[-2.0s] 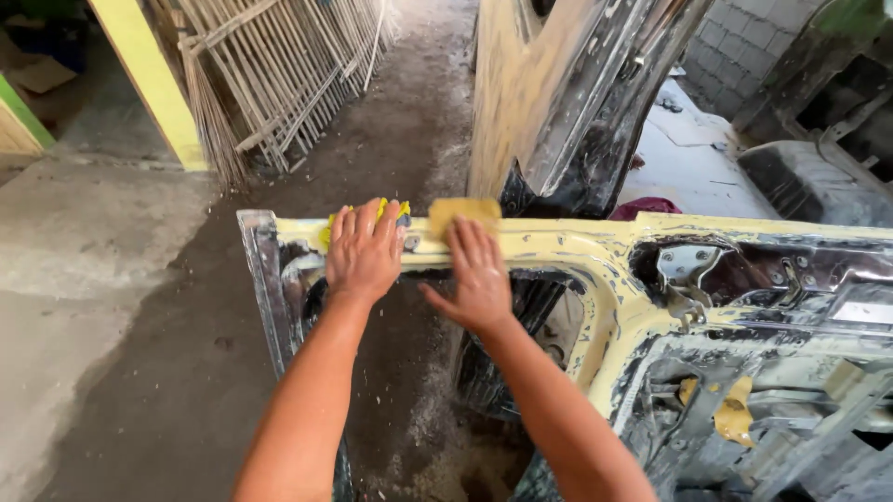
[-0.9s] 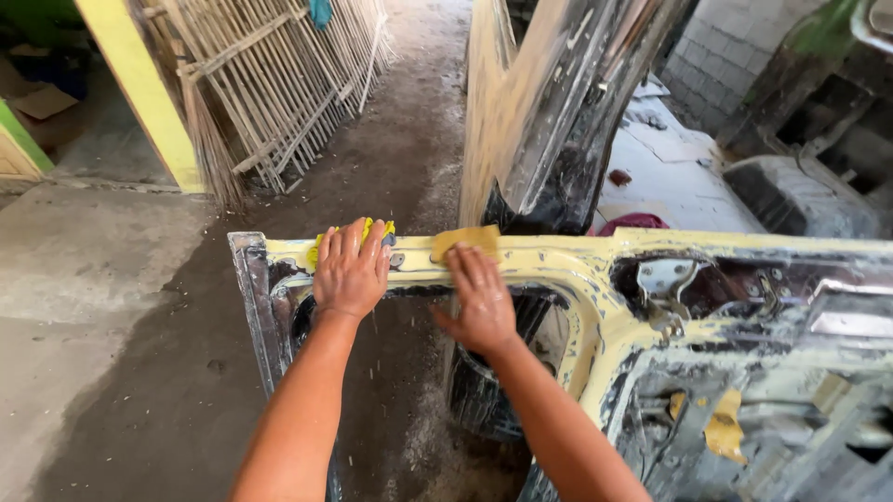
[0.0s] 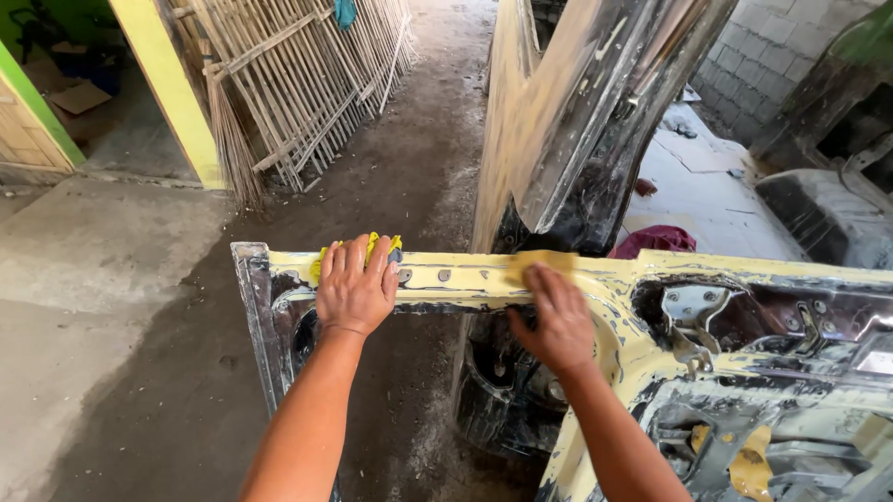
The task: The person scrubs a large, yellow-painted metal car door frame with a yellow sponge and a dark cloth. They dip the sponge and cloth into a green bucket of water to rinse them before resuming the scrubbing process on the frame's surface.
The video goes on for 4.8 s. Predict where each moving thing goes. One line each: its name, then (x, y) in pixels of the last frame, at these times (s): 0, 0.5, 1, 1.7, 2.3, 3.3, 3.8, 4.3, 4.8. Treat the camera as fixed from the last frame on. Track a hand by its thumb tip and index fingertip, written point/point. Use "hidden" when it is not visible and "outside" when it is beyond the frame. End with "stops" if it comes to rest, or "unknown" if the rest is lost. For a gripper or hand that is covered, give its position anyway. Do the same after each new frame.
yellow and gray cloth bundle: (360, 251) (360, 247) (366, 247) (556, 263) (324, 271) (373, 276) (520, 258) (396, 244) (390, 249)
tan sandpaper piece: (540, 266) (501, 251) (452, 265) (622, 280) (606, 279) (610, 276) (609, 273) (485, 268) (529, 260)
left hand: (394, 265)/(386, 237) (393, 262)/(386, 234) (396, 262)/(389, 235) (584, 301)/(576, 283) (376, 284)/(362, 270) (424, 299)/(413, 276) (526, 288)/(545, 263) (424, 254)/(412, 245) (420, 257)/(406, 250)
right hand: (511, 312)/(529, 266) (467, 306)/(493, 252) (437, 318)/(445, 270) (586, 303)/(601, 280) (585, 298)/(600, 280) (594, 295)/(601, 278) (596, 297)/(603, 279) (463, 306)/(483, 269) (496, 307)/(529, 261)

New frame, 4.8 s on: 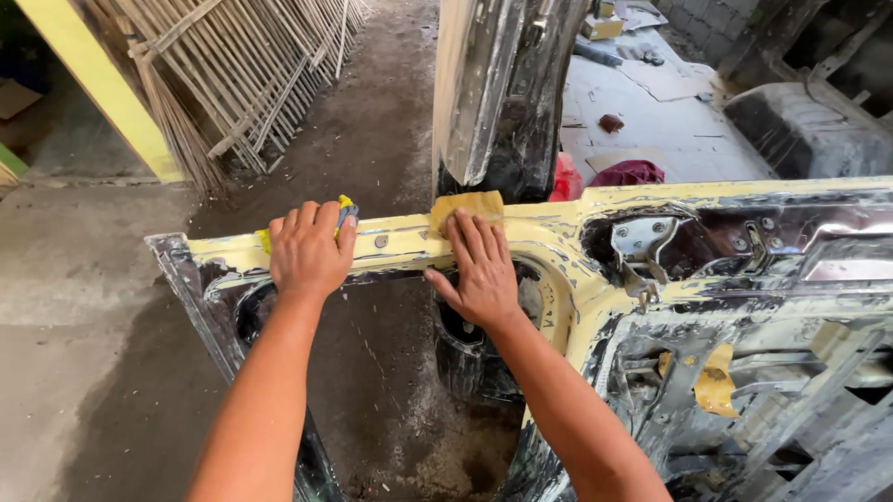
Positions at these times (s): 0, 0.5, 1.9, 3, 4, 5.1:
yellow and gray cloth bundle: (318, 218) (319, 216) (311, 221) (317, 229) (378, 221) (302, 230)
tan sandpaper piece: (466, 212) (523, 210) (527, 221) (583, 235) (581, 240) (384, 218)
left hand: (352, 222)/(336, 217) (351, 221)/(335, 215) (347, 223)/(331, 219) (366, 236)/(356, 217) (419, 238)/(414, 231) (344, 230)/(328, 226)
right hand: (438, 265)/(466, 213) (479, 252)/(510, 211) (487, 259)/(514, 227) (551, 267)/(580, 241) (548, 270)/(577, 245) (359, 292)/(375, 226)

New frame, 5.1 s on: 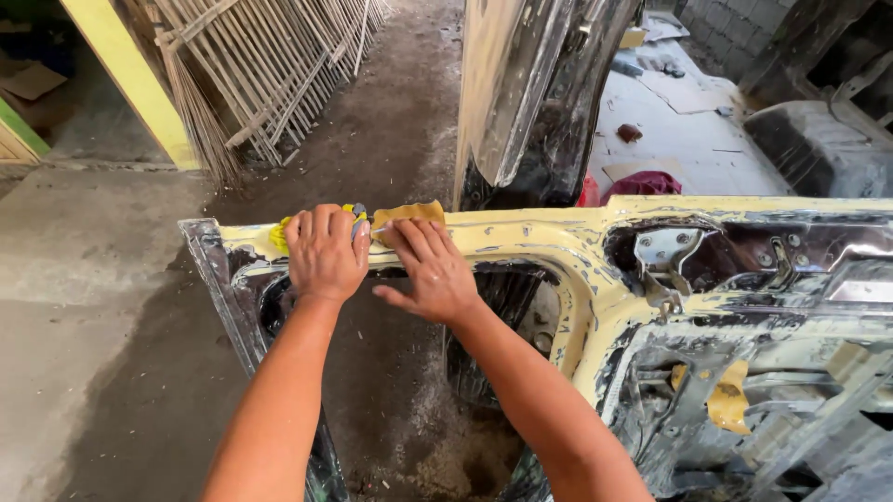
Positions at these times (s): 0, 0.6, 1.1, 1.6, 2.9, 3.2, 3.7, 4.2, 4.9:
yellow and gray cloth bundle: (324, 224) (317, 221) (317, 224) (314, 226) (354, 225) (239, 238) stops
tan sandpaper piece: (409, 216) (419, 201) (448, 227) (557, 231) (566, 226) (564, 225) (383, 230) (307, 240) (347, 213)
left hand: (366, 226)/(350, 222) (364, 227)/(348, 222) (365, 225)/(346, 223) (364, 228)/(347, 225) (402, 238)/(398, 235) (284, 233)/(269, 234) (274, 231)/(260, 231) (268, 234)/(260, 235) (273, 235)/(264, 237)
right hand: (379, 291)/(399, 224) (376, 271)/(402, 207) (412, 284)/(435, 237) (515, 272)/(548, 233) (536, 269)/(558, 229) (520, 266)/(548, 224) (386, 288)/(373, 235) (289, 315)/(270, 250) (327, 295)/(331, 229)

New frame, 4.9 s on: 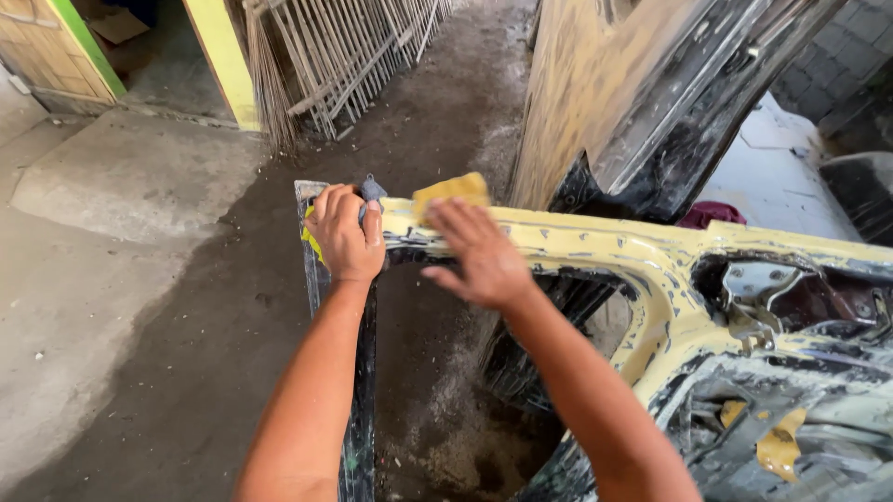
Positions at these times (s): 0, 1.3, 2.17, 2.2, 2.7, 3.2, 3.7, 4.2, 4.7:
yellow and gray cloth bundle: (349, 205) (353, 206) (335, 206) (333, 204) (358, 217) (600, 235) (561, 233) (484, 209) (486, 215)
tan sandpaper piece: (451, 195) (468, 194) (436, 215) (426, 212) (562, 230) (695, 257) (688, 256) (701, 256) (691, 258)
left hand: (375, 207)/(365, 208) (382, 207)/(372, 208) (332, 196)/(339, 204) (331, 197)/(339, 205) (401, 212)/(387, 210) (653, 266)/(650, 242) (620, 266)/(616, 228) (513, 223)/(511, 199) (514, 220)/(508, 201)
right hand: (421, 274)/(430, 209) (435, 276)/(450, 207) (417, 284)/(404, 224) (413, 283)/(399, 222) (539, 288)/(546, 237) (632, 302)/(672, 255) (634, 295)/(677, 257) (642, 291)/(685, 260) (641, 299)/(673, 260)

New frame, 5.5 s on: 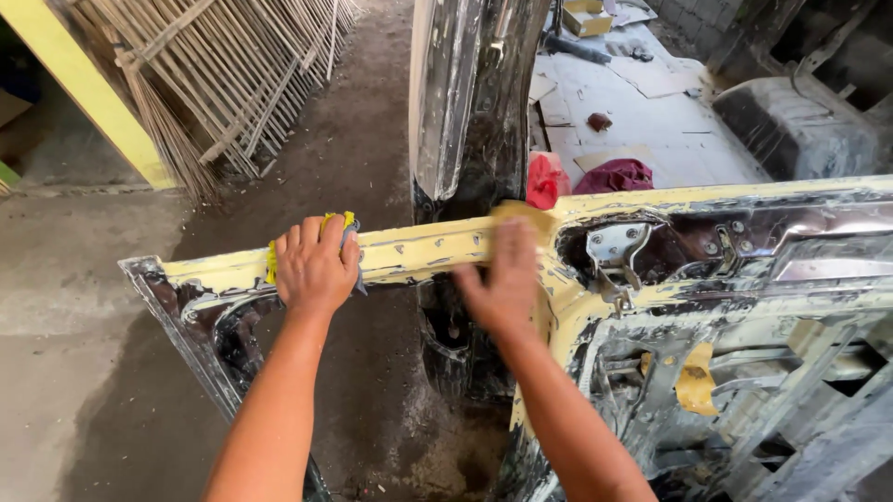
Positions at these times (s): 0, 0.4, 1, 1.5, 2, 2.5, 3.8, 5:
yellow and gray cloth bundle: (321, 234) (324, 238) (322, 241) (318, 239) (320, 240) (317, 256) (329, 259) (322, 256)
tan sandpaper piece: (520, 220) (577, 216) (560, 219) (454, 216) (438, 226) (558, 256) (496, 243) (492, 240)
left hand: (352, 240)/(343, 225) (355, 242)/(346, 227) (354, 244)/(342, 228) (349, 248)/(340, 229) (349, 244)/(339, 226) (373, 248)/(361, 232) (362, 249)/(346, 252) (359, 246)/(342, 251)
right hand: (459, 267)/(508, 217) (513, 238)/(561, 208) (497, 245)/(551, 213) (421, 279)/(444, 223) (406, 283)/(432, 231) (529, 290)/(555, 261) (458, 289)/(480, 252) (447, 285)/(477, 241)

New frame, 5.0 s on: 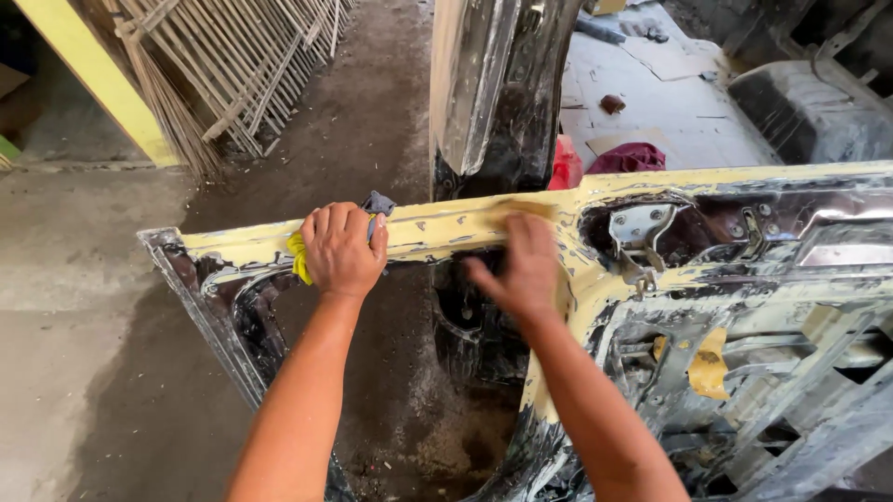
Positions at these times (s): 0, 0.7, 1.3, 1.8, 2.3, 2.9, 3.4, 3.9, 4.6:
yellow and gray cloth bundle: (342, 226) (343, 228) (346, 226) (342, 227) (343, 223) (342, 227) (341, 226) (339, 226) (436, 214)
tan sandpaper piece: (520, 213) (544, 224) (542, 242) (576, 251) (565, 222) (530, 216) (448, 194) (419, 214) hidden
left hand: (381, 216)/(363, 221) (384, 216)/(365, 222) (384, 214)/(367, 218) (383, 216)/(365, 219) (383, 218)/(366, 221) (384, 220)/(367, 223) (383, 221)/(366, 223) (382, 219)/(365, 222) (432, 190)/(427, 180)
right hand: (471, 260)/(504, 215) (495, 282)/(534, 227) (507, 289)/(532, 240) (541, 306)/(565, 254) (540, 267)/(559, 224) (507, 257)/(521, 219) (427, 266)/(435, 207) (399, 280)/(410, 225) (415, 247)/(434, 188)

